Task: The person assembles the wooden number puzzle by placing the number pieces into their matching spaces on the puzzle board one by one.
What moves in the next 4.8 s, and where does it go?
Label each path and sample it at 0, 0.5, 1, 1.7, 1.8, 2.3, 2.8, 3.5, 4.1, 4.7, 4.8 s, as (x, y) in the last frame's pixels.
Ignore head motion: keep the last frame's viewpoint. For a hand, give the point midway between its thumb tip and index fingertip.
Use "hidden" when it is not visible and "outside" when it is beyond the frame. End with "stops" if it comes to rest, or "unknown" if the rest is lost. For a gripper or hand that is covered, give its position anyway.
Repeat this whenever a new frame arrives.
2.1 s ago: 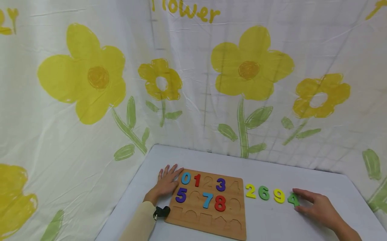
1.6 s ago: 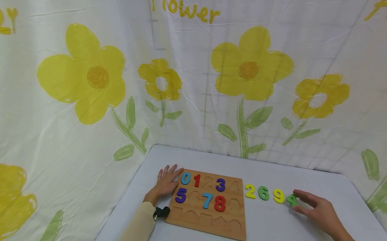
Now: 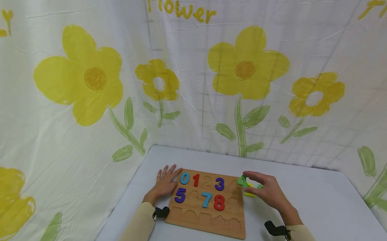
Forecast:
green number 4 piece: (242, 181) (237, 183) (234, 185) stops
right hand: (241, 181) (236, 184) (232, 185) (230, 186) (231, 186) (242, 185) (261, 190) (279, 193) (277, 195) (273, 194) (273, 194)

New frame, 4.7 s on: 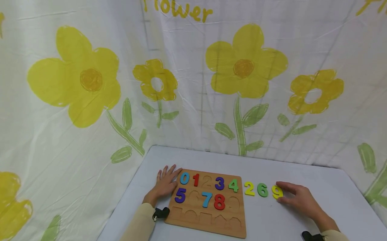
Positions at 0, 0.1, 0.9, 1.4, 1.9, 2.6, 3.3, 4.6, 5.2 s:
yellow number 9 piece: (278, 192) (278, 192) (278, 193) (268, 195) (255, 198) (239, 204) (235, 204) stops
right hand: (274, 192) (274, 193) (274, 192) (264, 195) (251, 199) (235, 204) (230, 204) (255, 195) (267, 190)

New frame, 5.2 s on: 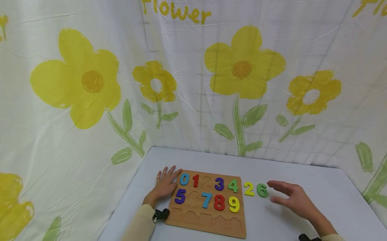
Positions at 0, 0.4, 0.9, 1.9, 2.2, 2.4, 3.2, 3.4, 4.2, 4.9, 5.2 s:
green number 6 piece: (262, 190) (262, 190) (262, 190) (262, 189) (260, 190) (256, 192) (228, 189) (218, 187) (196, 196) (193, 198) (193, 198)
right hand: (267, 190) (265, 188) (261, 189) (260, 189) (258, 189) (253, 190) (225, 188) (217, 187) (192, 196) (189, 198) (192, 196)

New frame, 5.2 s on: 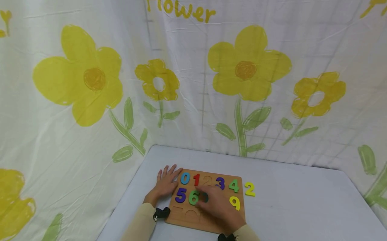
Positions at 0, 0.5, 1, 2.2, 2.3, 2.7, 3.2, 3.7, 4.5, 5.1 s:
yellow number 2 piece: (250, 189) (250, 189) (250, 189) (250, 189) (250, 189) (250, 189) (251, 188) (247, 182) (220, 177) (209, 180)
right hand: (193, 196) (210, 187) (237, 185) (250, 188) (249, 188) (248, 188) (249, 188) (245, 182) (217, 176) (206, 180)

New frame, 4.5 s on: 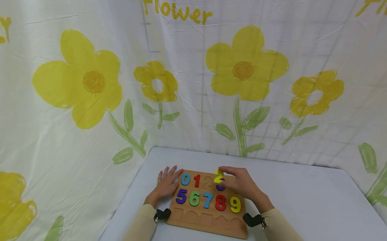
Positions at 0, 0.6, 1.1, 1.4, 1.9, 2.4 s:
yellow number 2 piece: (219, 177) (209, 180) stops
right hand: (217, 176) (206, 180) (204, 182) (204, 182) (215, 178) unknown

